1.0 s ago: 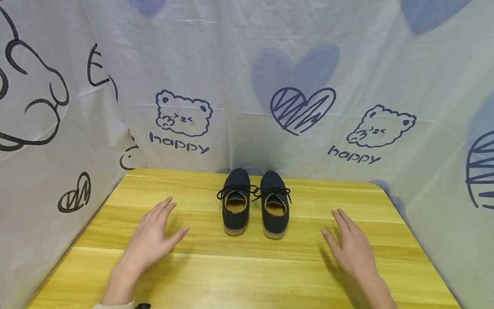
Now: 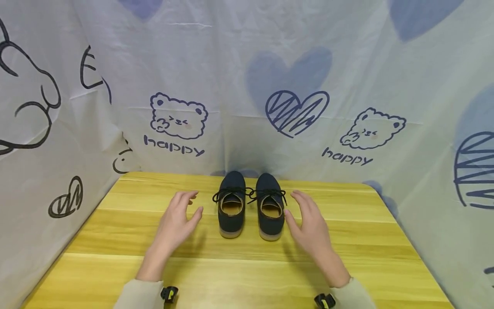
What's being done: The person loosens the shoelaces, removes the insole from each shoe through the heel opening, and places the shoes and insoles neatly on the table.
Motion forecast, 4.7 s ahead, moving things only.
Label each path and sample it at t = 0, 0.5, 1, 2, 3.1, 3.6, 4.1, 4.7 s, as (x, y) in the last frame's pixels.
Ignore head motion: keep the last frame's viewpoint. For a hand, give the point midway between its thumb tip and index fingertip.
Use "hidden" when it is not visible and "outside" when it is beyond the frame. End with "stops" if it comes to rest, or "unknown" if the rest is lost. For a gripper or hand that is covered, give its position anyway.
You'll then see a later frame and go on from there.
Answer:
navy blue lace-up shoe: (232, 204) (232, 204) (232, 204) (231, 204) (231, 210) (232, 216) (234, 223) (235, 230)
black shoelace: (232, 192) (232, 192) (232, 192) (232, 192) (233, 197) (232, 203) (234, 208) (236, 215)
left hand: (201, 197) (213, 195) (219, 193) (223, 195) (224, 202) (223, 205) (223, 202) (227, 202)
right hand: (284, 199) (259, 200) (244, 204) (233, 214) (235, 222) (239, 229) (243, 238) (248, 245)

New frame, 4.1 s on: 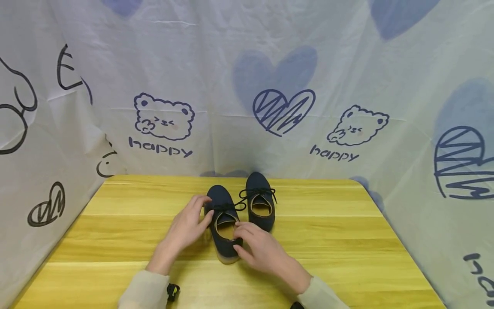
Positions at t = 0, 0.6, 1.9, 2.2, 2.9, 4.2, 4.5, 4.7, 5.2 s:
navy blue lace-up shoe: (224, 223) (226, 230) (230, 240) (230, 244) (230, 254) (233, 262) (232, 262) (232, 263) hidden
black shoelace: (224, 209) (226, 215) (227, 225) (227, 231) (227, 244) (231, 255) (229, 254) (229, 254) hidden
left hand: (213, 203) (217, 202) (216, 222) (213, 231) (210, 252) (218, 249) stops
right hand: (233, 238) (239, 245) (249, 253) (254, 253) (260, 253) (244, 225) (231, 226) (224, 231) (223, 235)

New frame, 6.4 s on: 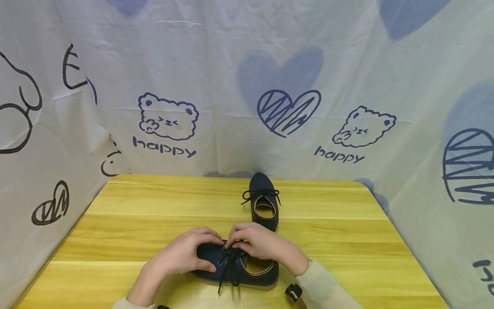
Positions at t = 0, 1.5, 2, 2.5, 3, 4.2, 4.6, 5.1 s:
right hand: (229, 243) (231, 238) (231, 235) (232, 232) (233, 228) (237, 222) (239, 220) (242, 217)

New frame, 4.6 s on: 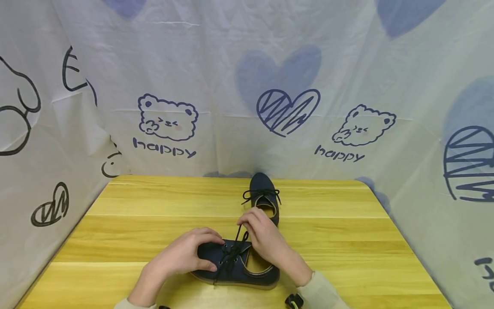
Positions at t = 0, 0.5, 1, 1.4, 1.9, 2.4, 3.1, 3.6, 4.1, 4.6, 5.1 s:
right hand: (240, 220) (242, 216) (244, 213) (246, 210) (247, 206) (250, 204) (256, 201) (261, 199) (266, 197) (269, 195) (283, 196)

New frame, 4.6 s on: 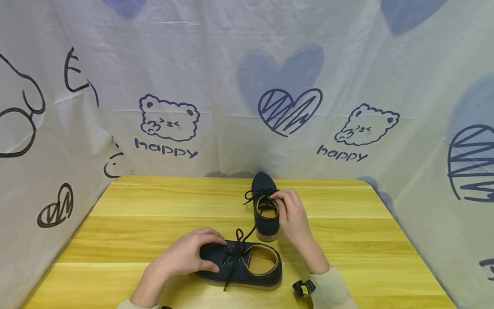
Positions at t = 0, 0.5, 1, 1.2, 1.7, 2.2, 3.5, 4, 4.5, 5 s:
right hand: (272, 196) (285, 197) (296, 208) (295, 214) (292, 229) (293, 230) (246, 229) (237, 240) (236, 244) (240, 239)

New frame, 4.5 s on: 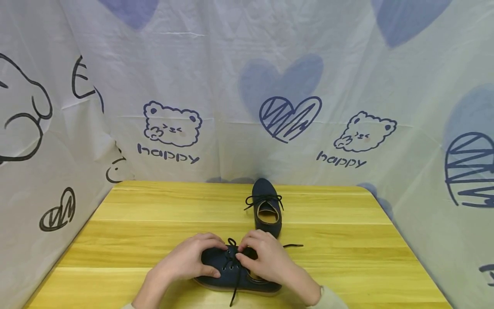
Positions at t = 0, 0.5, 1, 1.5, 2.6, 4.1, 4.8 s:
black shoelace: (235, 257) (237, 255) (245, 255) (252, 261) (238, 264) stops
right hand: (237, 249) (241, 245) (260, 248) (283, 261) (267, 231) (237, 254) (237, 252)

